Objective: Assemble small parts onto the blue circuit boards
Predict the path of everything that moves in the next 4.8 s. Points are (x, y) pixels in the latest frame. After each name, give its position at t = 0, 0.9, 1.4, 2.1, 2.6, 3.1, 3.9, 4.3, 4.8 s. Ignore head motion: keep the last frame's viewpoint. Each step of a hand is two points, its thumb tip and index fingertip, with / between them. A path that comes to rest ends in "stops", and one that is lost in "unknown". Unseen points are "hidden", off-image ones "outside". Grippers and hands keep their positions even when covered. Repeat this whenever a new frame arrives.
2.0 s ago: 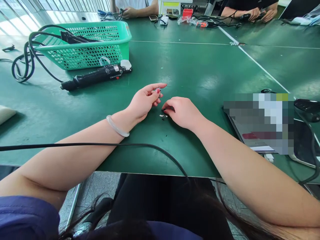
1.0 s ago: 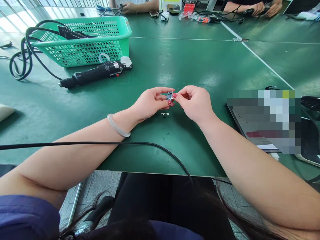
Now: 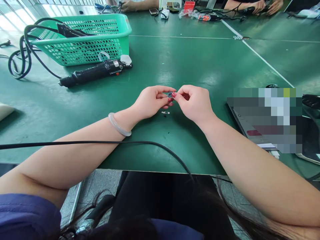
small blue circuit board: (170, 95) (170, 96) (170, 95) (170, 94) (170, 94) (170, 95) (162, 93) (167, 95) (170, 97)
left hand: (174, 100)/(176, 92) (173, 103)/(176, 94) (172, 104)/(176, 91) (172, 101)/(176, 90) (173, 101)/(176, 91) (175, 102)/(173, 94) (163, 95)/(167, 88) (170, 94)/(172, 92) (173, 93)/(174, 96)
right hand: (173, 94)/(177, 102) (174, 97)/(173, 101) (175, 96)/(172, 97) (175, 95)/(173, 98) (176, 95)/(174, 98) (175, 96)/(173, 99) (173, 100)/(171, 103) (175, 92)/(168, 97) (175, 91)/(169, 98)

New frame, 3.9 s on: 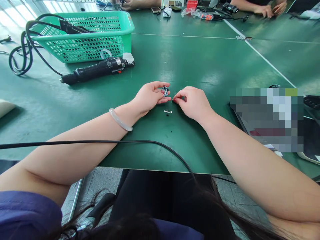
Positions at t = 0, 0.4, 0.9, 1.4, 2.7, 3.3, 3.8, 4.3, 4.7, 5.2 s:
small blue circuit board: (165, 91) (170, 94) (173, 96) (170, 92) (170, 94) (172, 96) (165, 90) (167, 92) (170, 95) (171, 94)
tiny black plastic part: (167, 115) (167, 115) (167, 115) (167, 115) (167, 115) (167, 115) (167, 115) (166, 113) (175, 98) (176, 96)
small silver metal contact: (166, 111) (166, 111) (166, 111) (166, 111) (179, 98) (175, 94) hidden hidden hidden hidden
left hand: (166, 93)/(170, 86) (173, 92)/(175, 91) (177, 92)/(178, 95) (169, 89)/(168, 89) (171, 94)/(172, 89) (178, 101)/(173, 94) (170, 92)/(164, 88) (171, 95)/(166, 90) (174, 101)/(169, 93) (175, 101)/(170, 92)
right hand: (176, 99)/(173, 102) (178, 91)/(171, 96) (178, 89)/(172, 96) (178, 92)/(171, 93) (180, 96)/(180, 100) (177, 92)/(176, 98) (169, 113)/(167, 113) (169, 111)/(169, 115) (178, 97)/(176, 100) (177, 95)/(179, 99)

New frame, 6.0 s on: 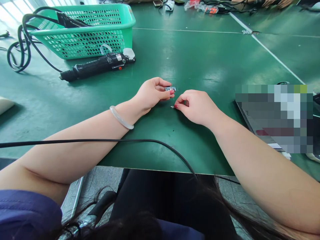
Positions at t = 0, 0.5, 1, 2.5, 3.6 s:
small blue circuit board: (170, 89) (171, 89) (171, 89) (174, 96) (174, 95)
rectangular metal clip: (173, 107) (174, 105) (173, 104) (174, 95) hidden
left hand: (174, 94)/(170, 87) (176, 94)/(170, 87) (175, 94)/(170, 87) (178, 104)/(174, 93) (177, 93)/(175, 92)
right hand: (176, 105)/(177, 109) (176, 101)/(177, 103) (178, 102)/(177, 106) (180, 98)/(176, 93) (175, 99)/(175, 98)

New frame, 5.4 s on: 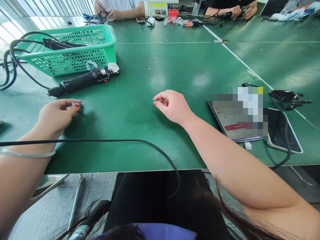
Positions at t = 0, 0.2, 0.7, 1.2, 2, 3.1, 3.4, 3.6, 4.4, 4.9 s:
small blue circuit board: hidden (98, 105) (153, 100) (146, 99) (150, 101) (151, 102) (151, 101) (153, 101) (154, 102) (151, 98)
left hand: (83, 105)/(83, 103) (105, 107)/(106, 104) (157, 99)/(161, 98) (144, 94)/(150, 90) (151, 108)/(156, 96) (156, 107)/(159, 96) (154, 107)/(158, 95) (154, 108)/(156, 92) (157, 109)/(160, 96) (153, 102)/(154, 95)
right hand: (155, 103)/(153, 103) (155, 103)/(153, 104) (163, 112)/(158, 111) (153, 113)/(154, 116) (165, 98)/(157, 100) (149, 106)/(155, 104) (151, 102)/(154, 103) (153, 100)/(156, 101) (155, 99)/(156, 103) (154, 99)/(155, 104)

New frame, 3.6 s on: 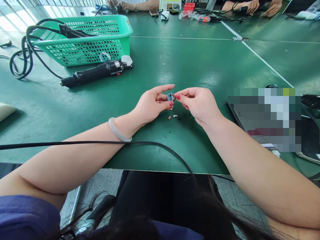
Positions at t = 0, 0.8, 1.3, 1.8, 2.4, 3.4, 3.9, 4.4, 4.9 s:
small blue circuit board: (170, 97) (172, 98) (170, 93) (164, 94) (166, 98) (165, 95) (171, 102) (174, 104) (165, 97)
tiny copper piece: (170, 118) (170, 118) (170, 118) (170, 118) (170, 118) (169, 118) (177, 101) (176, 103) hidden
left hand: (172, 105)/(175, 88) (176, 106)/(180, 92) (172, 98)/(174, 90) (164, 94)/(165, 90) (166, 100)/(169, 93) (167, 100)/(165, 93) (171, 105)/(174, 99) (179, 105)/(180, 102) (166, 98)/(165, 95)
right hand: (172, 96)/(174, 97) (174, 95)/(175, 99) (173, 94)/(173, 100) (173, 106)/(171, 109) (176, 113)/(176, 115) (171, 116)/(170, 118) (182, 98)/(177, 104) (177, 98)/(174, 103) (178, 122)/(178, 120)

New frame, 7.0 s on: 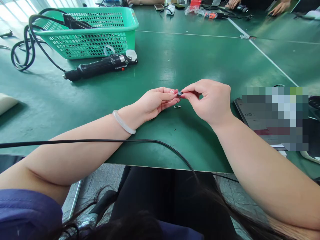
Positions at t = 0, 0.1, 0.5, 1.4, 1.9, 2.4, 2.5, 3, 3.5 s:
left hand: (176, 94)/(175, 93) (176, 94)/(175, 93) (180, 93)/(174, 93) (181, 104)/(176, 94) (180, 101)/(175, 93) (179, 98)/(174, 90) (178, 97)/(174, 90) stops
right hand: (184, 92)/(180, 96) (184, 92)/(180, 96) (185, 92)/(181, 97) (186, 94)/(181, 99) (187, 93)/(181, 99) (186, 92)/(180, 93) (188, 91)/(182, 90) (179, 104)/(179, 107) (184, 105)/(179, 106)

